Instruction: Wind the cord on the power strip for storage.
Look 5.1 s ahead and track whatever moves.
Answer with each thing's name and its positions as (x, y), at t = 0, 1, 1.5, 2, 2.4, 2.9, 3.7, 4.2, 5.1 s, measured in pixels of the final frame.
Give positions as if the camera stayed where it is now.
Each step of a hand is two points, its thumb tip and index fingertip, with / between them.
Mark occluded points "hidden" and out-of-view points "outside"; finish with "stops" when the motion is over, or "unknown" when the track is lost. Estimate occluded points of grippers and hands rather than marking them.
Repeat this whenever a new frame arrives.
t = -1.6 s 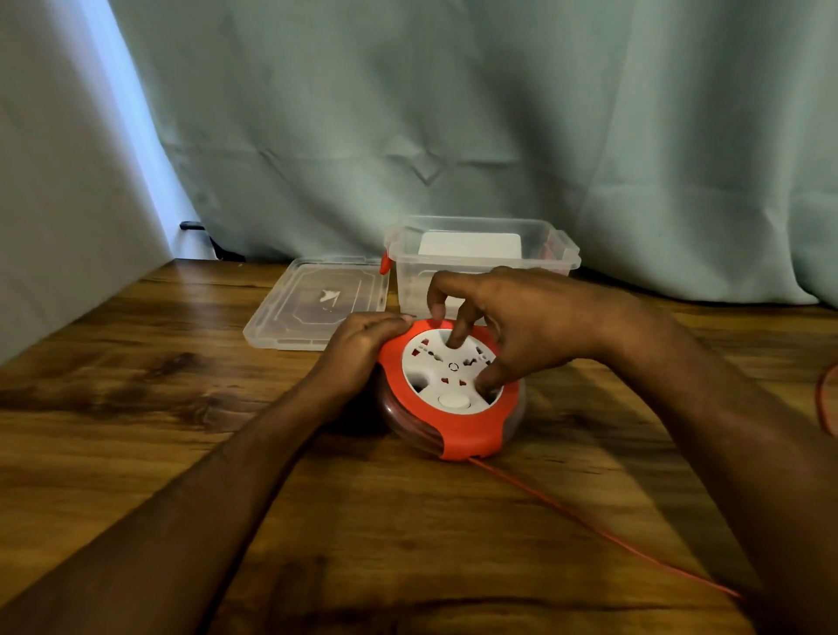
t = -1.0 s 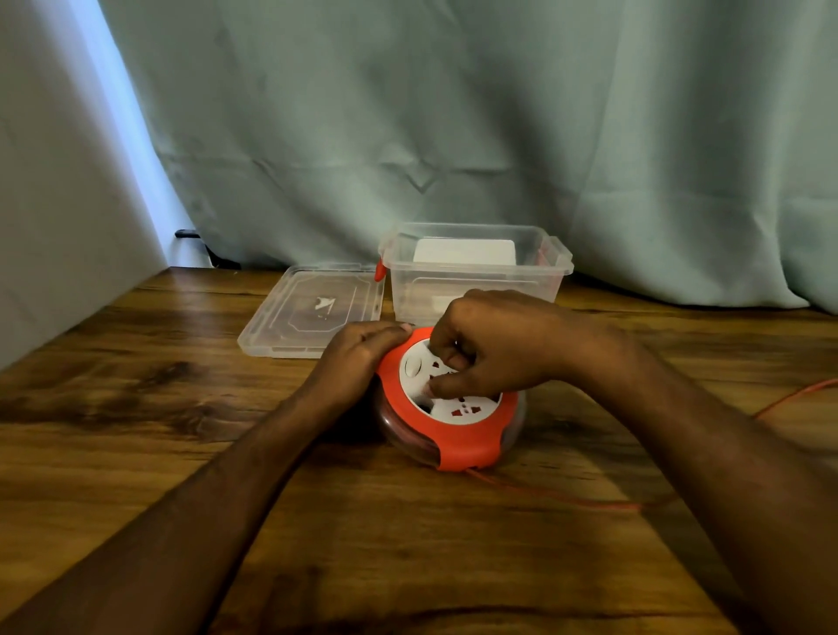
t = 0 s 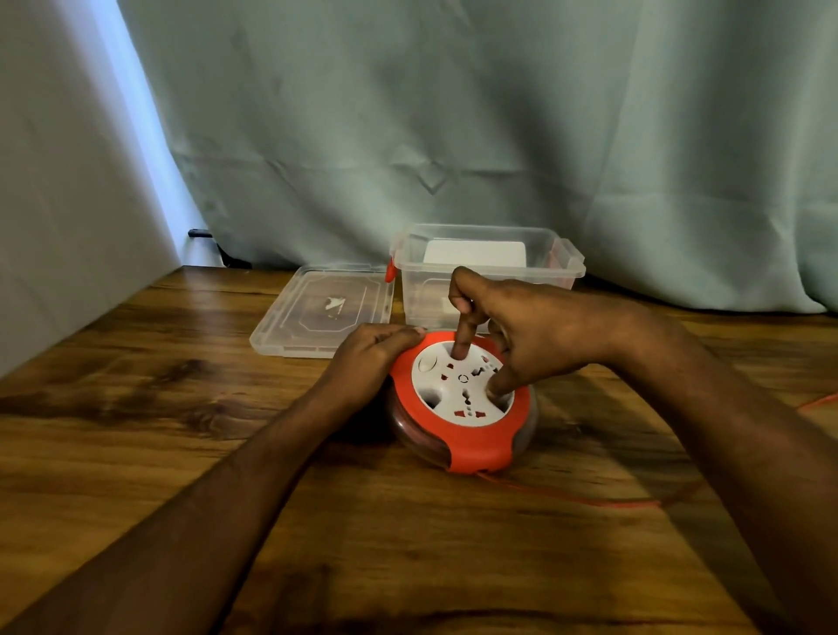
right hand: (484, 401)/(463, 322) (481, 386)/(440, 335) (490, 392)/(453, 329) (458, 410)/(463, 349) (487, 373)/(463, 353) (495, 375)/(436, 366) (461, 412)/(455, 348) (483, 373)/(435, 348) (453, 407)/(448, 335)

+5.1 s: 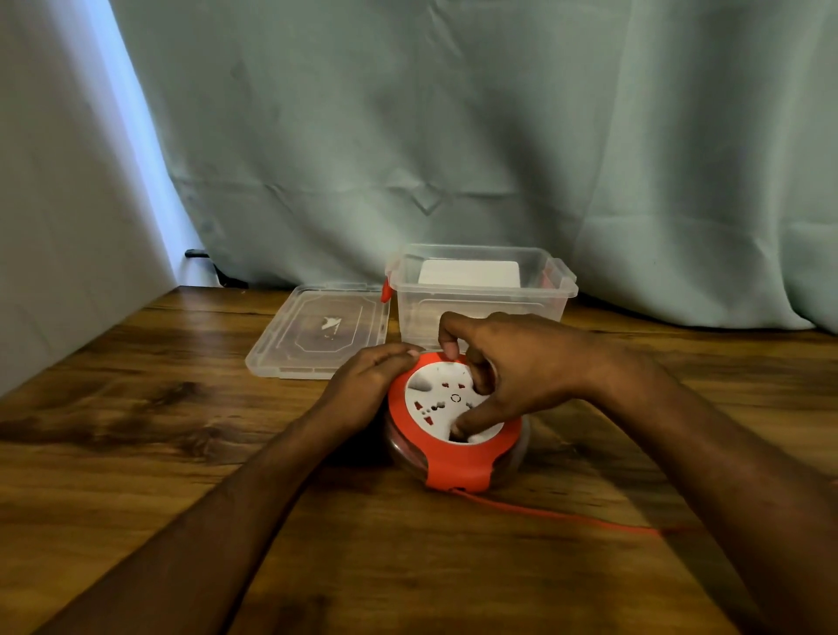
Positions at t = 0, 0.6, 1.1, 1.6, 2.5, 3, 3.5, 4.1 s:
left hand: (412, 346)/(432, 352) (407, 346)/(430, 351) (407, 347)/(429, 357) (410, 346)/(431, 353) (410, 348)/(435, 356) (412, 350)/(434, 356) (412, 356)/(440, 369) (410, 348)/(433, 360)
right hand: (449, 429)/(443, 357) (483, 394)/(415, 339) (479, 420)/(402, 296) (435, 429)/(452, 388) (481, 409)/(413, 317) (441, 430)/(460, 387) (488, 416)/(445, 372) (462, 435)/(443, 349)

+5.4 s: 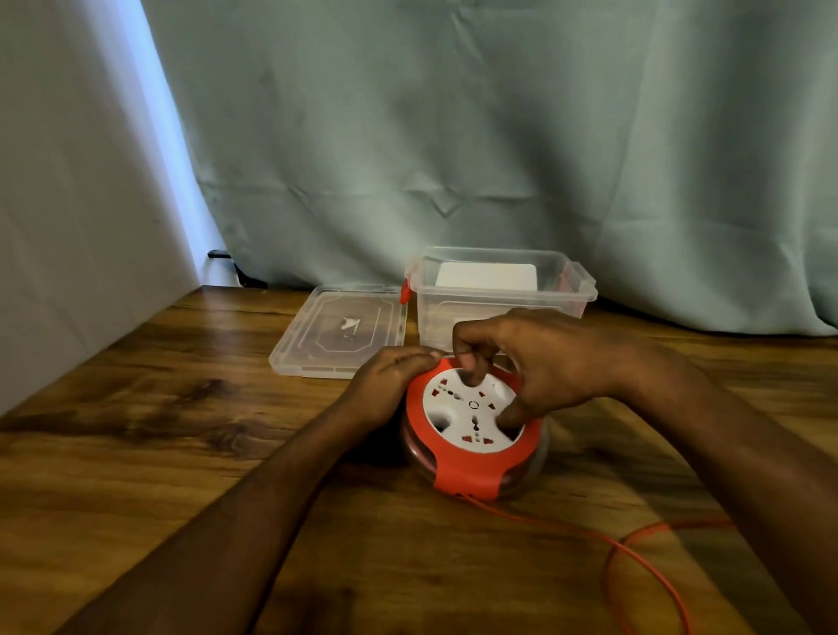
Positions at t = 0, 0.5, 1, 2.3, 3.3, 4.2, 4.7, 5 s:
round orange and white power strip reel with cord: (474, 422) (474, 415) (474, 430) (469, 418) (463, 423) (436, 378) (458, 412) (463, 418)
left hand: (429, 350)/(451, 366) (427, 350)/(449, 364) (432, 356)/(453, 368) (429, 351)/(450, 352) (427, 350)/(444, 350) (383, 329)/(397, 324) (415, 348)/(431, 349) (421, 349)/(439, 355)
right hand: (493, 430)/(465, 370) (478, 405)/(469, 386) (494, 427)/(450, 384) (491, 404)/(434, 372) (458, 445)/(507, 408) (516, 456)/(545, 481) (486, 386)/(498, 379) (465, 427)/(476, 388)

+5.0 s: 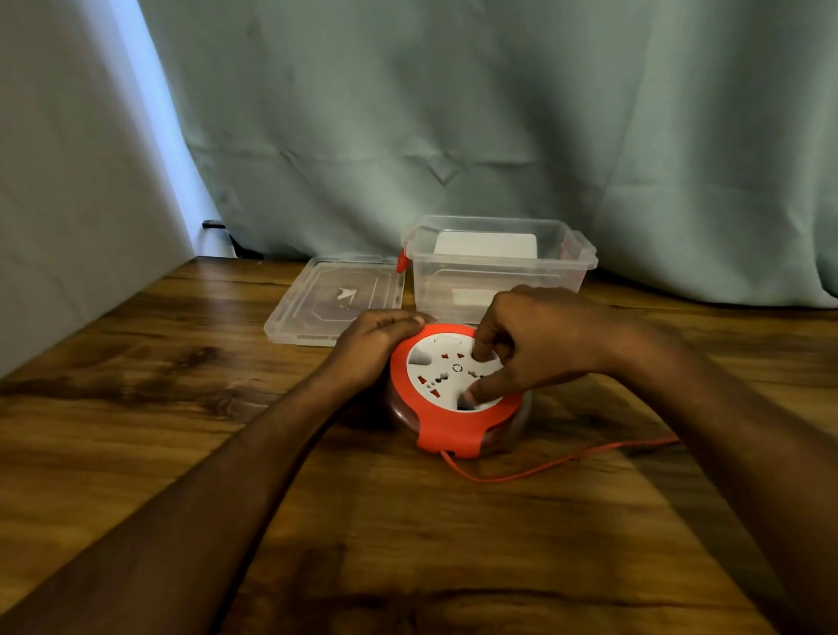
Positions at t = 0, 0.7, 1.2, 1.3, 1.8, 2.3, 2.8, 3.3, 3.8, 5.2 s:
round orange and white power strip reel with cord: (458, 385) (455, 383) (462, 392) (461, 394) (460, 389) (461, 396) (461, 399) (462, 394) (462, 404) (462, 403)
left hand: (416, 317)/(435, 323) (413, 317)/(434, 328) (423, 322)/(444, 331) (422, 321)/(442, 329) (420, 321)/(441, 328) (423, 326)/(447, 333) (426, 328)/(449, 335) (422, 325)/(442, 335) (428, 329)/(452, 337) (424, 326)/(445, 342)
right hand: (459, 392)/(472, 356) (422, 367)/(475, 357) (481, 396)/(453, 348) (476, 398)/(461, 351) (426, 385)/(477, 385) (483, 392)/(443, 352) (455, 416)/(491, 374) (472, 378)/(464, 362) (482, 398)/(435, 355) (485, 395)/(438, 354)

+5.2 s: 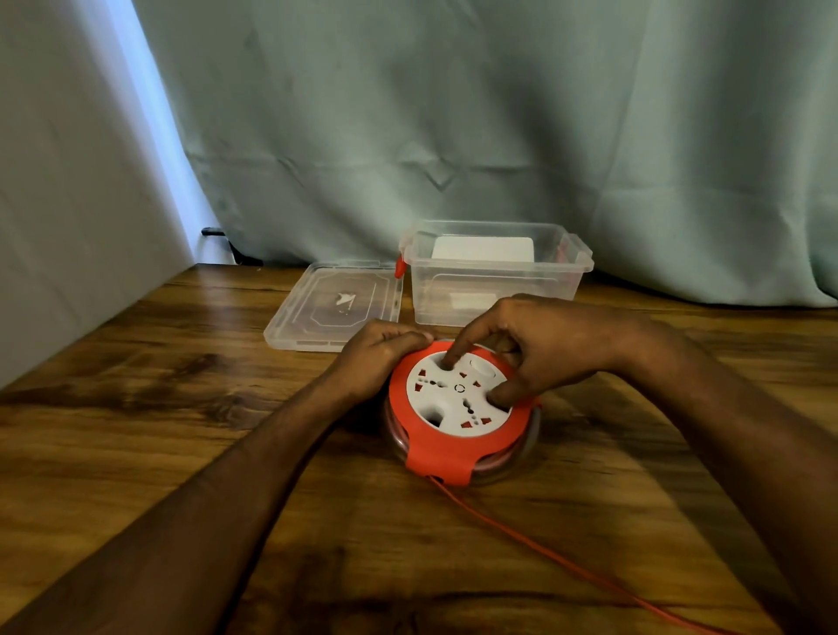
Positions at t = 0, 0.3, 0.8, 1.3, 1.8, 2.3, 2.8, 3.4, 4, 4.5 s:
right hand: (484, 399)/(436, 358) (478, 410)/(452, 363) (436, 415)/(491, 387) (482, 393)/(442, 361) (477, 412)/(433, 365) (462, 427)/(470, 382) (469, 390)/(461, 374) (479, 411)/(426, 369) (455, 434)/(497, 394) (477, 393)/(434, 372)

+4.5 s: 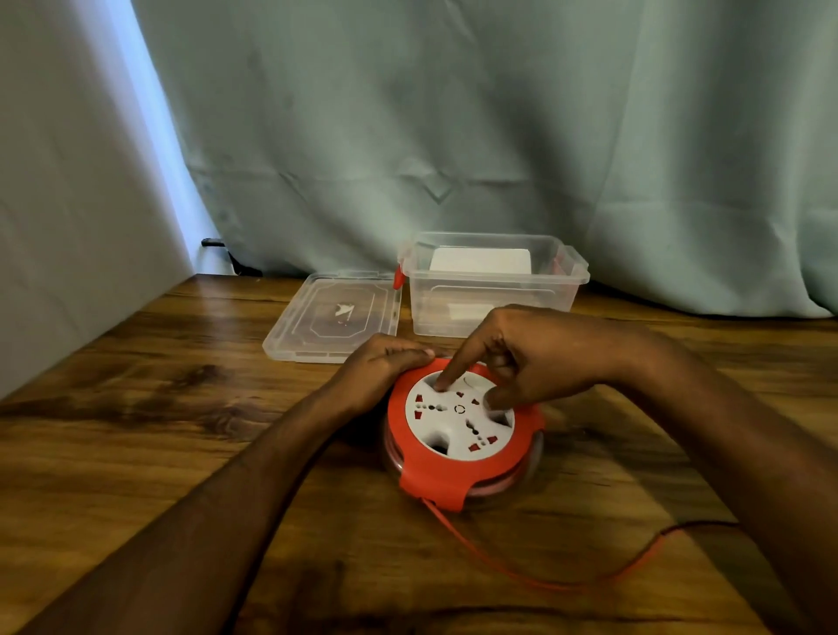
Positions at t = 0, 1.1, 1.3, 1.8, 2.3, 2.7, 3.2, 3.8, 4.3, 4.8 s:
round orange and white power strip reel with cord: (462, 428) (460, 430) (460, 429) (459, 432) (458, 424) (462, 435) (453, 452) (457, 422) (456, 414) (505, 467)
left hand: (425, 349)/(451, 356) (428, 349)/(450, 365) (429, 348)/(446, 370) (431, 349)/(448, 370) (424, 345)/(446, 351) (428, 354)/(448, 372) (432, 363)/(455, 373) (424, 344)/(442, 346) (418, 341)/(437, 348) (478, 378)/(495, 373)
right hand: (475, 405)/(433, 383) (429, 430)/(489, 416) (472, 400)/(432, 380) (481, 425)/(433, 382) (455, 443)/(489, 399) (480, 410)/(436, 372) (471, 433)/(408, 389) (456, 446)/(485, 392) (439, 433)/(474, 377) (498, 409)/(526, 423)

